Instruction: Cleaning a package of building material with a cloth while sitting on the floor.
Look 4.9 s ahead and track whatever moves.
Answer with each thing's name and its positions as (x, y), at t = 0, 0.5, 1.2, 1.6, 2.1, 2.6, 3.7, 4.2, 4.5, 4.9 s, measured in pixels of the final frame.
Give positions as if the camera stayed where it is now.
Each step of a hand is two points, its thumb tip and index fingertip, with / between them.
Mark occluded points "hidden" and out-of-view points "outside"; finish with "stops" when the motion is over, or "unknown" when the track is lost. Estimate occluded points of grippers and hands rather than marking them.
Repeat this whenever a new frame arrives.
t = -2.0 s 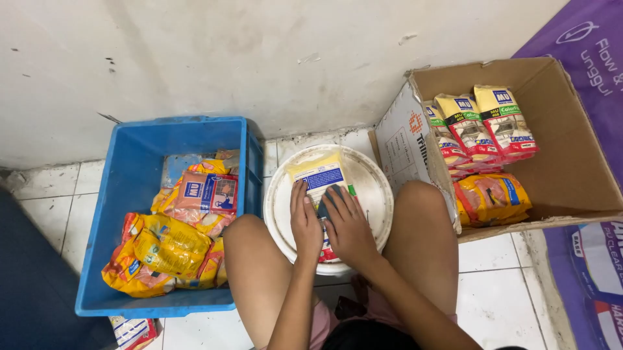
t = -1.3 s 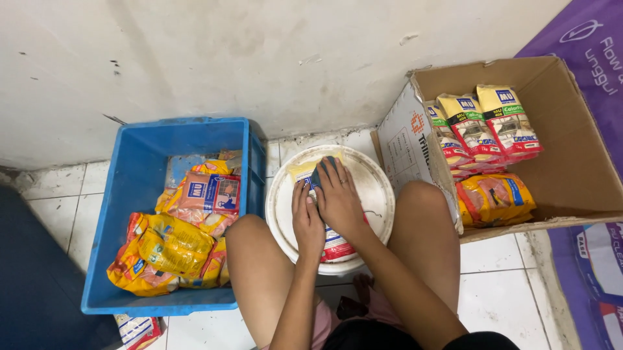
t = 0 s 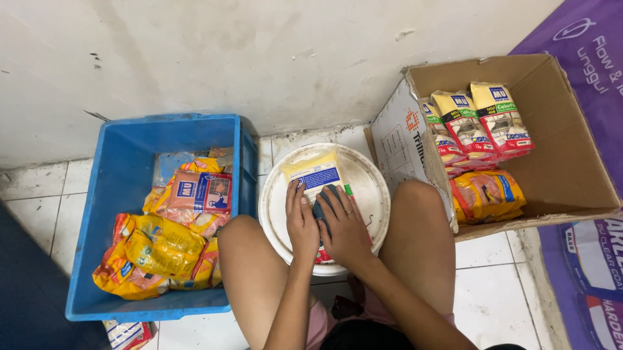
dark blue-gray cloth: (328, 201) (314, 169) (321, 182) (325, 204) (323, 201) (320, 193) (319, 181) (323, 190) (324, 176) (326, 181)
right hand: (320, 221)/(317, 197) (304, 187)/(304, 169) (308, 191)/(312, 189) (313, 198)/(323, 209) (312, 195)/(320, 206) (313, 203)/(314, 197) (313, 180)/(315, 184) (317, 193)/(318, 192) (321, 176)/(322, 180) (322, 185)/(322, 185)

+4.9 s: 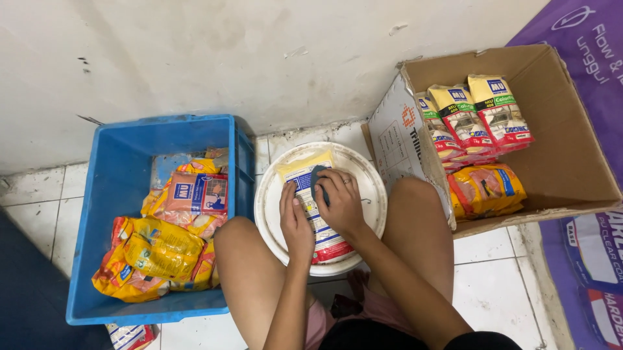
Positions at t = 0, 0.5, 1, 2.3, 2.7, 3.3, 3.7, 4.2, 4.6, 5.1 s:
dark blue-gray cloth: (320, 180) (320, 176) (312, 165) (319, 194) (322, 198) (320, 194) (315, 169) (324, 195) (323, 195) (319, 192)
right hand: (316, 184)/(317, 185) (320, 181)/(317, 181) (314, 169)/(310, 171) (313, 214)/(313, 200) (310, 215)/(314, 202) (306, 196)/(316, 200) (304, 176)/(308, 171) (312, 207)/(313, 190) (311, 210)/(311, 199) (311, 206)/(310, 195)

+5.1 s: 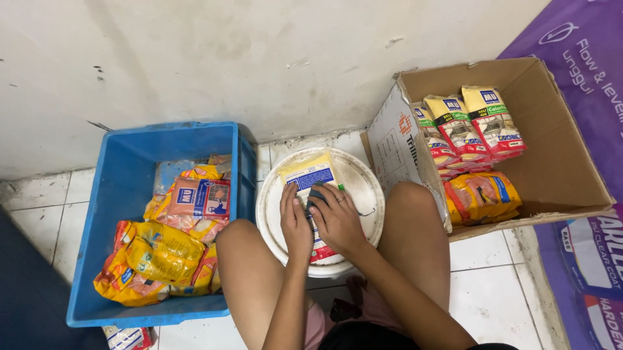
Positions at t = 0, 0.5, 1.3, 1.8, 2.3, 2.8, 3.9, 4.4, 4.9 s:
dark blue-gray cloth: (318, 195) (320, 198) (325, 201) (329, 213) (336, 242) (331, 221) (324, 194) (329, 211) (315, 186)
right hand: (311, 208)/(310, 199) (310, 208)/(311, 200) (308, 196)/(319, 202) (317, 209)/(323, 203) (345, 252)/(338, 231) (313, 242)/(314, 223) (307, 209)/(313, 198) (320, 228)/(320, 221) (306, 200)/(308, 190)

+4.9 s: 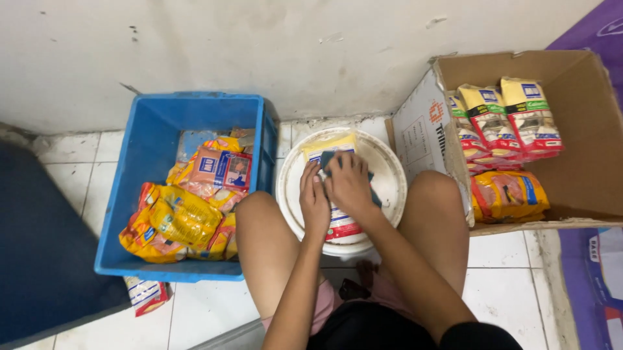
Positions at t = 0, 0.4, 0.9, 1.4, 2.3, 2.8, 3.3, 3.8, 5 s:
dark blue-gray cloth: (338, 166) (350, 144) (343, 189) (331, 175) (361, 155) (357, 213) (346, 160) (358, 225) (353, 205)
left hand: (315, 178)/(321, 166) (314, 177)/(318, 164) (311, 175)/(313, 160) (285, 179)/(285, 166) (343, 182)/(327, 161) (341, 183)/(328, 160) (328, 178)/(327, 160) (326, 177)/(322, 158) (332, 180)/(326, 161)
right hand: (328, 180)/(330, 169) (342, 155)/(343, 150) (333, 199)/(337, 193) (313, 190)/(317, 181) (351, 161)/(357, 159) (343, 231)/(345, 223) (333, 166)/(333, 150) (340, 235)/(332, 216) (343, 224)/(335, 200)

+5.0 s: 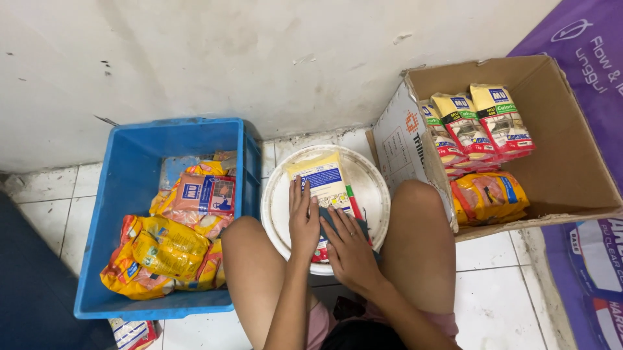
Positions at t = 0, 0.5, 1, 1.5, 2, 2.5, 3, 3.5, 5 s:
dark blue-gray cloth: (337, 223) (321, 178) (329, 194) (324, 179) (336, 201) (333, 180) (336, 211) (324, 173) (328, 209)
left hand: (314, 199)/(307, 180) (310, 199)/(307, 180) (308, 198)/(308, 181) (309, 198)/(309, 182) (307, 198)/(308, 181) (308, 198)/(308, 182) (308, 198)/(308, 181) (307, 198)/(308, 182) (301, 197)/(310, 182)
right hand: (329, 243)/(319, 219) (320, 182)/(310, 170) (319, 209)/(313, 192) (311, 190)/(310, 174) (325, 211)/(319, 201) (327, 190)/(318, 181) (320, 221)/(319, 217) (317, 184)/(319, 173) (315, 222)/(321, 214)

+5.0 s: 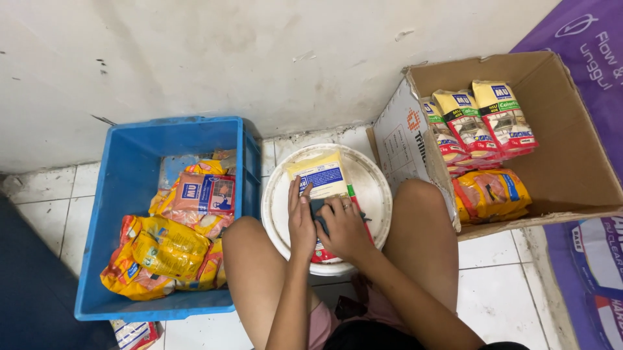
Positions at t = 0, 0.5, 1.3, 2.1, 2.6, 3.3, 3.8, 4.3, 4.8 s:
dark blue-gray cloth: (330, 210) (334, 186) (334, 162) (332, 183) (324, 221) (321, 170) (329, 207) (321, 181) (330, 205)
right hand: (316, 223)/(322, 215) (323, 189)/(327, 185) (331, 169)/(335, 161) (325, 191)/(328, 182) (313, 231)/(309, 217) (315, 179)/(318, 170) (323, 217)/(325, 206) (313, 190)/(316, 179) (323, 213)/(324, 204)

